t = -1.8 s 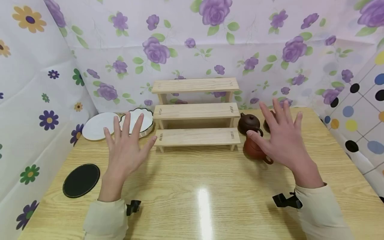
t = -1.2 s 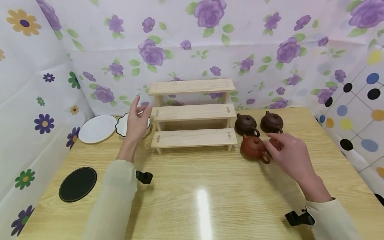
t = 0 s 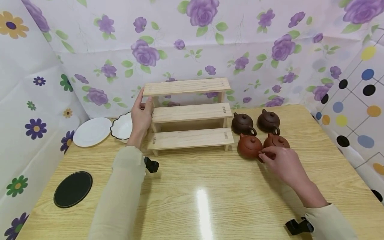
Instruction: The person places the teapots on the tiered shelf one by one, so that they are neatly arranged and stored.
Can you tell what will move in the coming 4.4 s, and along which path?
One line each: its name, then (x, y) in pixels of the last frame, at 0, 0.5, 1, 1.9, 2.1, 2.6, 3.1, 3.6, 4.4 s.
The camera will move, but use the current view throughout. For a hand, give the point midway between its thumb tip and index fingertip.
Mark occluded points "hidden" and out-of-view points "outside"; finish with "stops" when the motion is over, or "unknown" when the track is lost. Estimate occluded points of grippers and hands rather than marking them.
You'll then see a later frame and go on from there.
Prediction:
red clay teapot: (250, 147) (249, 147) (249, 147) (252, 148) (251, 146) (245, 134) (235, 128) (226, 122) (205, 108)
right hand: (256, 153) (258, 156) (259, 154) (265, 150) (265, 148) (258, 136) (248, 128) (240, 123) (220, 107)

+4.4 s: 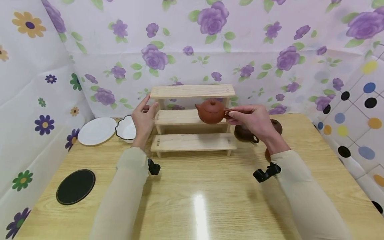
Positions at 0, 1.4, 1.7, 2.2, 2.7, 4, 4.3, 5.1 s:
red clay teapot: (211, 112) (169, 86) (168, 85) (163, 83) (161, 84) stops
right hand: (226, 112) (183, 86) (181, 85) (175, 84) (173, 84) (178, 81) (188, 76) (234, 89)

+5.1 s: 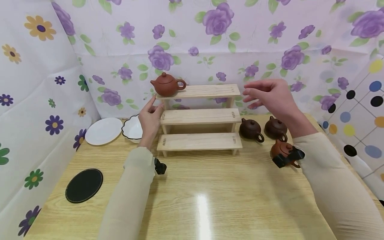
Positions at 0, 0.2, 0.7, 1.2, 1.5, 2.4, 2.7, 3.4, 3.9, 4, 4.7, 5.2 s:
red clay teapot: (281, 151) (281, 151) (281, 151) (281, 151) (281, 151) (281, 151) (281, 151) (289, 155) (289, 155) (289, 155) (286, 148) (281, 140)
right hand: (240, 89) (249, 95) (276, 118) (293, 137) (295, 145) (295, 156) (291, 158) (293, 159) (294, 159) (295, 158) (293, 151) (289, 143)

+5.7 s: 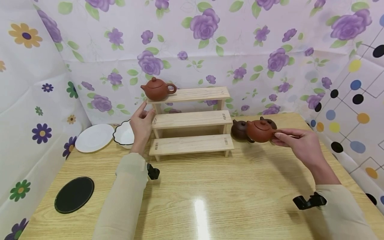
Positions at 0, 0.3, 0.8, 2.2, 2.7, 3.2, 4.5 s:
red clay teapot: (260, 131) (257, 130) (252, 129) (237, 107) (228, 99) (220, 93) (207, 87)
right hand: (271, 133) (267, 130) (264, 128) (249, 106) (239, 98) (231, 90) (217, 84)

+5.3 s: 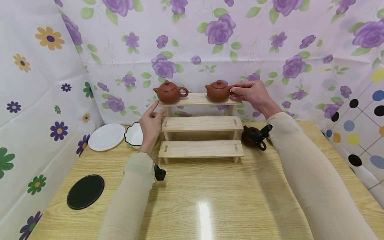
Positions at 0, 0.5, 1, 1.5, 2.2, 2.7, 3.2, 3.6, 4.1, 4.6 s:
left hand: (160, 104) (160, 104) (160, 104) (158, 104) (159, 118) (162, 125) stops
right hand: (228, 89) (228, 89) (229, 89) (241, 91) (258, 111) (265, 126) (265, 134) (261, 139) (259, 142) (259, 142)

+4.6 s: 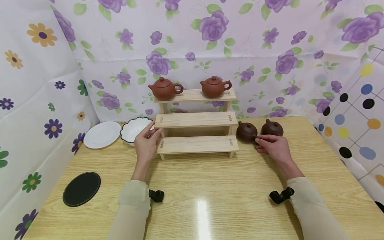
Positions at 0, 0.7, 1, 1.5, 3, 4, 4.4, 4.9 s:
dark brown clay teapot: (247, 132) (247, 132) (247, 132) (250, 127) (236, 113) (200, 113) (189, 113) (174, 114)
right hand: (253, 137) (253, 138) (254, 137) (259, 132) (247, 115) (214, 113) (202, 113) (187, 113)

